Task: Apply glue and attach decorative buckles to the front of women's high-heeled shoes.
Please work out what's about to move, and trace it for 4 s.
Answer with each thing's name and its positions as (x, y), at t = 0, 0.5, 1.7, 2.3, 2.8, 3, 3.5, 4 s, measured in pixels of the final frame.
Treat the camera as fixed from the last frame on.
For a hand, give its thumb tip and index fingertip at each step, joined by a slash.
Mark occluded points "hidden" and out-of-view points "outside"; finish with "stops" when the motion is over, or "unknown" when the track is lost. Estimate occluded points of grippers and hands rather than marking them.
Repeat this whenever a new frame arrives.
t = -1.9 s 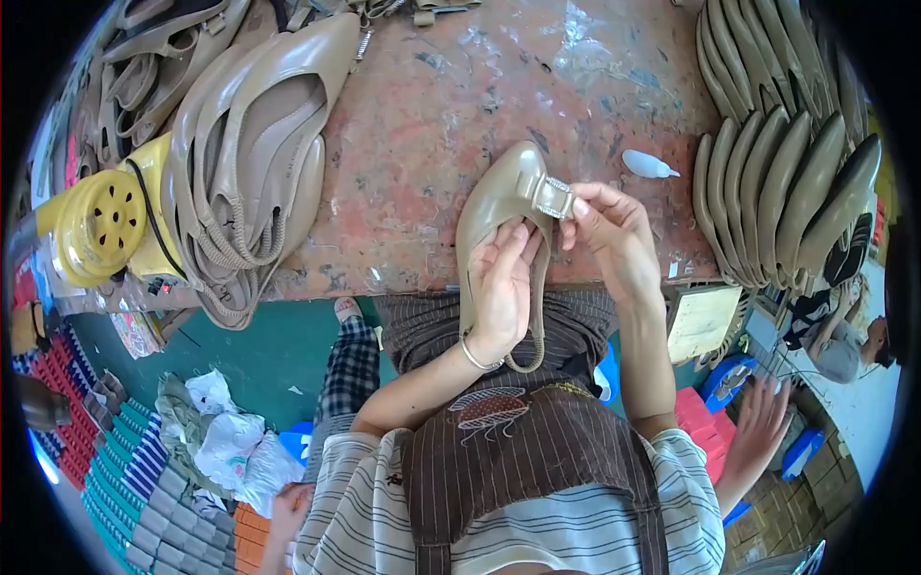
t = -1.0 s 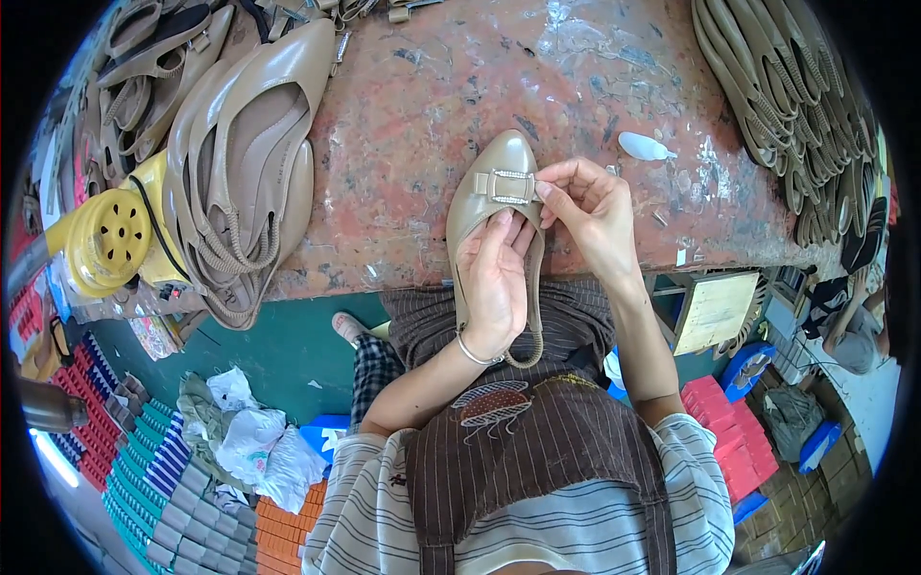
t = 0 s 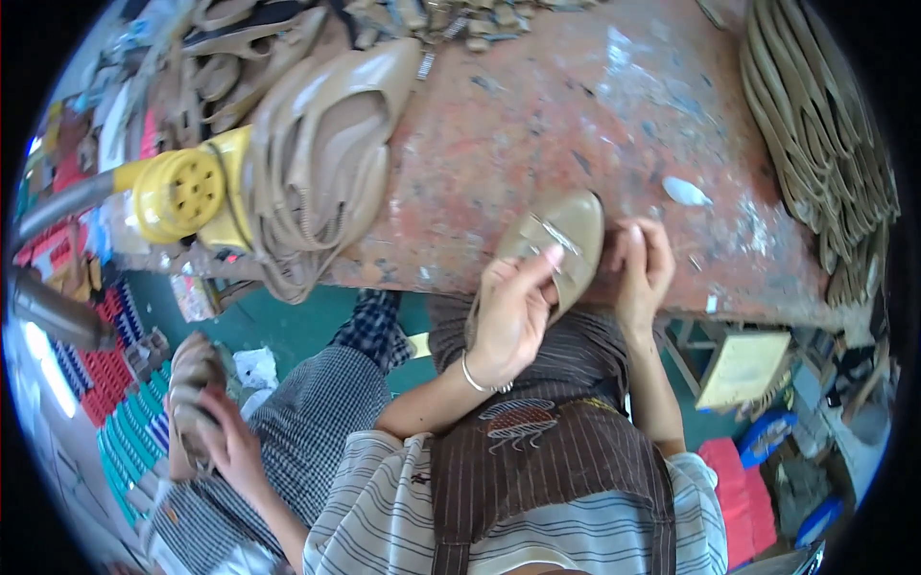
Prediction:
beige pointed slingback shoe: (544, 266) (164, 4) hidden hidden hidden hidden hidden hidden
beige pointed slingback shoe: (345, 132) (345, 132) (539, 277) (541, 269) stops
small white glue bottle: (685, 193) (685, 193) (649, 235) (597, 254) (596, 252) (594, 252) (597, 252) (613, 251)
right hand: (630, 230)/(619, 223) (593, 238)/(591, 233) (635, 235)/(645, 217) (592, 265)/(604, 245) (593, 266)/(605, 244) (591, 265)/(603, 245) (595, 264)/(614, 257) (609, 264)/(617, 243)

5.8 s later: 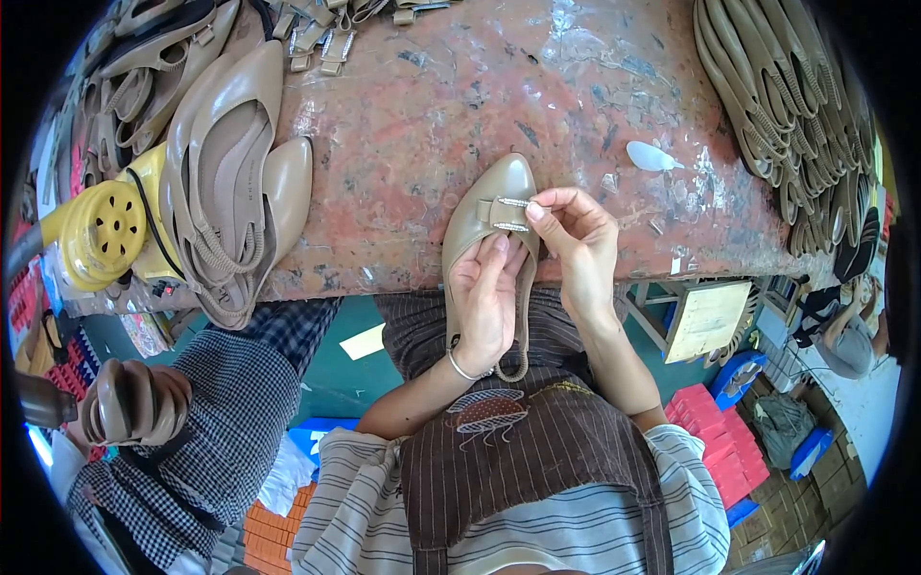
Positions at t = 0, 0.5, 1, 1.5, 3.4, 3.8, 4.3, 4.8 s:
beige pointed slingback shoe: (491, 249) (491, 247) (486, 254) (421, 185) hidden hidden hidden hidden
beige pointed slingback shoe: (233, 147) (233, 147) (233, 147) (233, 147) (478, 226) stops
small white glue bottle: (652, 157) (652, 157) (652, 157) (652, 157) (553, 200) (535, 194) (531, 194) (542, 195)
beige bow with rhinestone buckle: (509, 214) (508, 209) (502, 218) (438, 192) hidden hidden hidden hidden
left hand: (500, 241)/(507, 216) (498, 234)/(509, 213) (494, 223)/(506, 209) (394, 206)/(414, 122) (493, 222)/(486, 193) (497, 217)/(494, 192) (498, 214)/(497, 193) (495, 216)/(496, 184)
right hand: (530, 208)/(535, 203) (527, 205)/(534, 207) (555, 208)/(544, 200) (578, 204)/(569, 192) (546, 214)/(551, 183) (537, 207)/(543, 183) (535, 206)/(545, 189) (549, 209)/(560, 194)

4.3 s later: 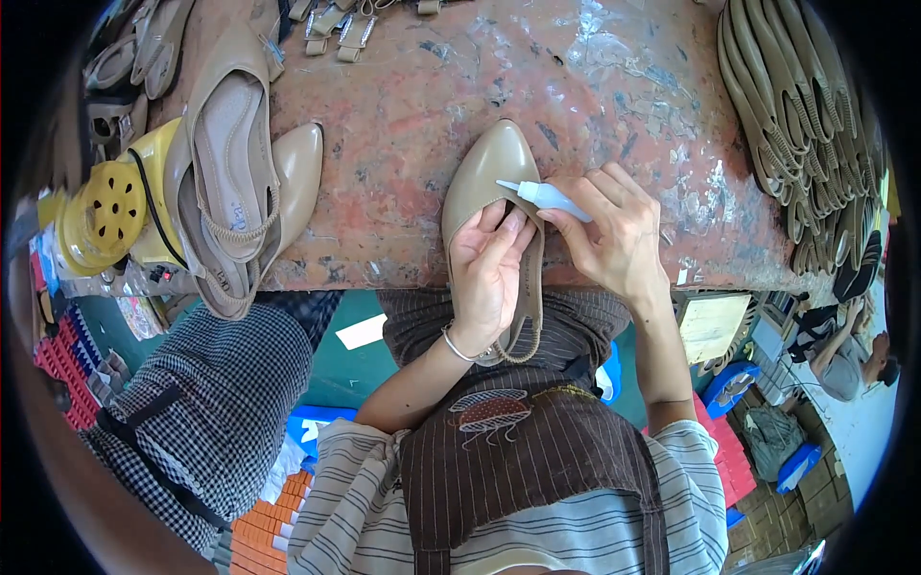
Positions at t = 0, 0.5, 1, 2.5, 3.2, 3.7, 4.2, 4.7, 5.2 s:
beige pointed slingback shoe: (494, 224) (494, 224) (492, 224) (496, 229) (492, 230) (483, 268) hidden hidden hidden
beige pointed slingback shoe: (233, 135) (233, 135) (233, 135) (233, 135) (233, 135) (233, 135) (233, 135) (164, 108) (506, 259)
small white glue bottle: (548, 198) (559, 199) (559, 199) (660, 155) (660, 155) (660, 155) (651, 157) (652, 180) (598, 234)
beige bow with rhinestone buckle: hidden hidden hidden (553, 139) (503, 186) (481, 259) hidden hidden hidden
left hand: (512, 215)/(512, 194) (509, 218)/(512, 185) (509, 220)/(511, 189) (501, 220)/(506, 209) (503, 204)/(512, 191) (460, 274)/(478, 239) unknown
right hand: (551, 210)/(562, 193) (565, 214)/(577, 200) (565, 212)/(572, 196) (572, 148)/(560, 132) (533, 182)/(517, 168) (643, 218)/(668, 207) (638, 166)/(651, 153) (636, 182)/(650, 163) (579, 241)/(587, 218)

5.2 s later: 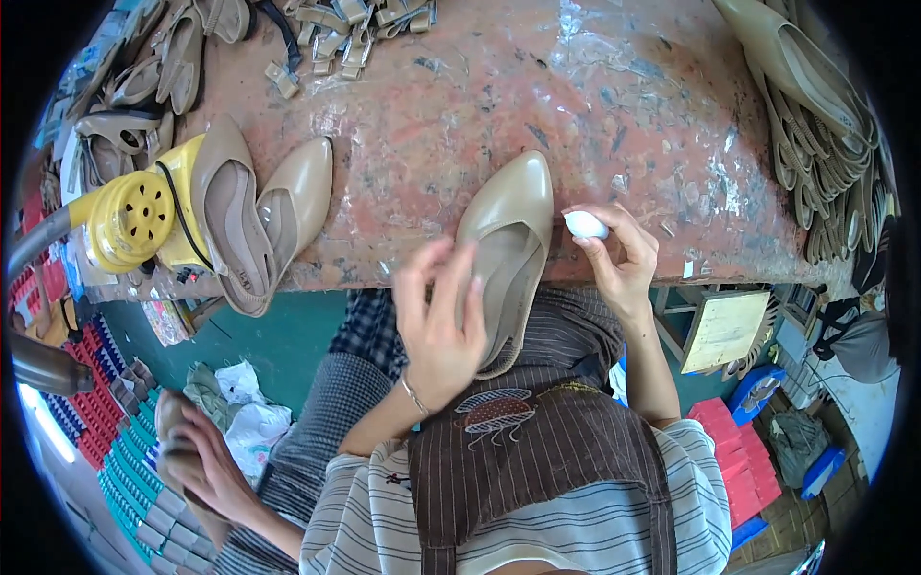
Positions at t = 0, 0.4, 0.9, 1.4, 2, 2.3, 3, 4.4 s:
small white glue bottle: (586, 224) (568, 224) (561, 215) (560, 215) (617, 182) (645, 150) stops
beige bow with rhinestone buckle: hidden hidden hidden hidden hidden hidden (538, 30) (510, 223)
left hand: (468, 278)/(469, 232) (520, 249)/(511, 209) unknown
right hand: (573, 235)/(579, 211) (568, 237)/(572, 212) (567, 226)/(570, 204) (567, 226)/(570, 205) (613, 195)/(617, 173) (646, 162)/(657, 136) (551, 35)/(547, 28) (601, 211)/(599, 195)

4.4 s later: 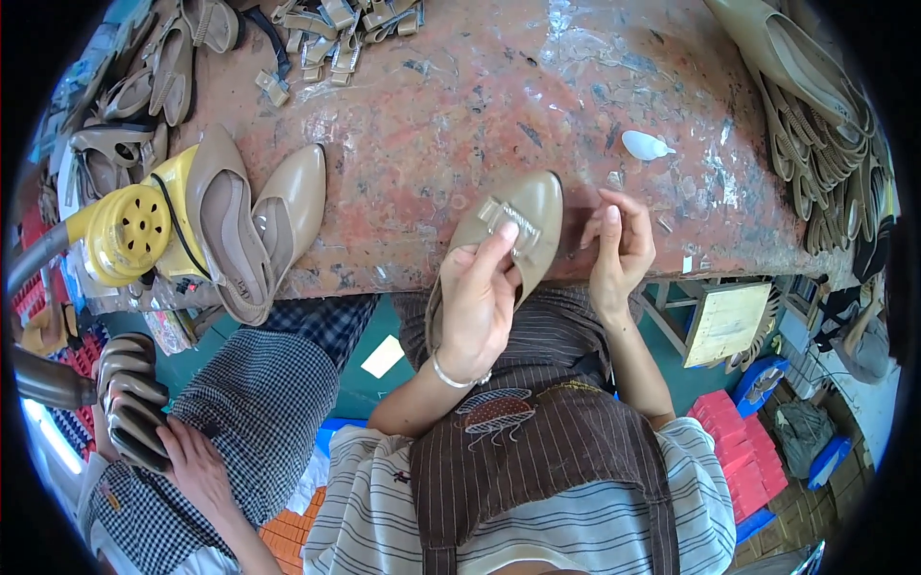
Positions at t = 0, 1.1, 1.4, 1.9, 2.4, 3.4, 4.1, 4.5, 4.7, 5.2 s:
beige pointed slingback shoe: (229, 223) (200, 217) (502, 251) (502, 234) stops
small white glue bottle: (646, 145) (646, 145) (653, 155) (582, 207) (557, 206) (563, 207) (633, 138) stops
beige bow with rhinestone buckle: hidden hidden hidden hidden hidden hidden hidden (408, 14) (447, 33) (517, 190)
left hand: (501, 224)/(515, 212) (174, 255)/(158, 225) (440, 275)/(450, 232) (517, 244)/(505, 204) (518, 229)/(516, 206) (517, 232)/(511, 200) (518, 231)/(515, 213) (526, 227)/(525, 209) (520, 226)/(522, 213) (506, 214)/(519, 192)
right hand: (600, 210)/(598, 195) (634, 168)/(670, 150) (628, 155)/(645, 140) (569, 221)/(577, 190) (555, 223)/(565, 200) (565, 222)/(576, 204) (657, 176)/(683, 157) (447, 10)/outside (480, 33)/(474, 20) (539, 182)/(529, 169)

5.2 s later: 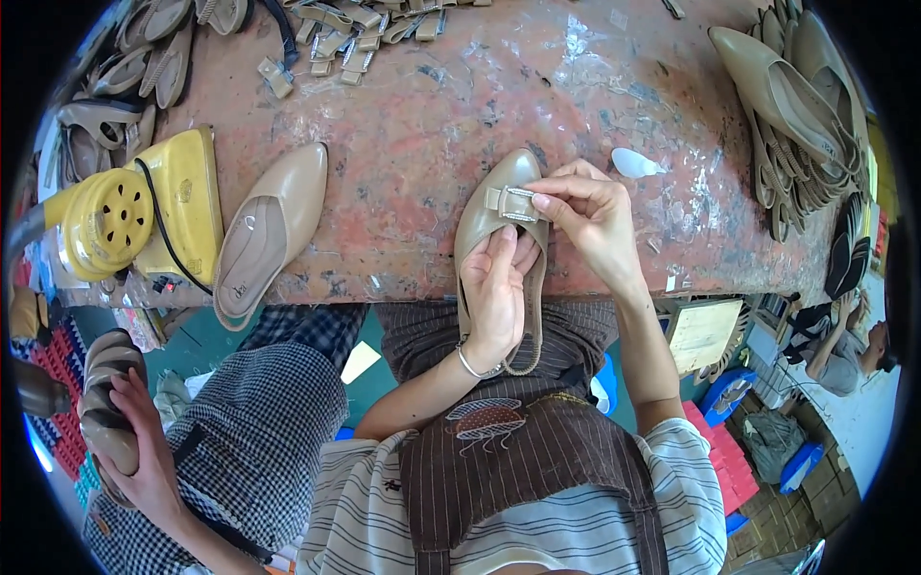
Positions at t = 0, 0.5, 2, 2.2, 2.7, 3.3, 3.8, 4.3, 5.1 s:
beige pointed slingback shoe: (269, 231) (269, 231) (322, 240) (505, 281) (508, 256) (511, 256) stops
small white glue bottle: (635, 164) (635, 164) (635, 164) (640, 167) (595, 233) (572, 238) (573, 238) (644, 198) (655, 191)
left hand: (504, 228)/(516, 206) (501, 218)/(511, 201) (282, 237)/(292, 208) (459, 270)/(466, 238) (514, 257)/(505, 225) (516, 251)/(521, 229) (515, 249)/(520, 229) (514, 249)/(521, 235) (525, 248)/(532, 234)
right hand: (539, 198)/(530, 184) (532, 204)/(535, 185) (626, 205)/(660, 189) (610, 179)/(636, 155) (575, 242)/(584, 219) (573, 249)/(579, 229) (574, 251)/(582, 235) (634, 209)/(638, 193) (441, 34)/(446, 17)

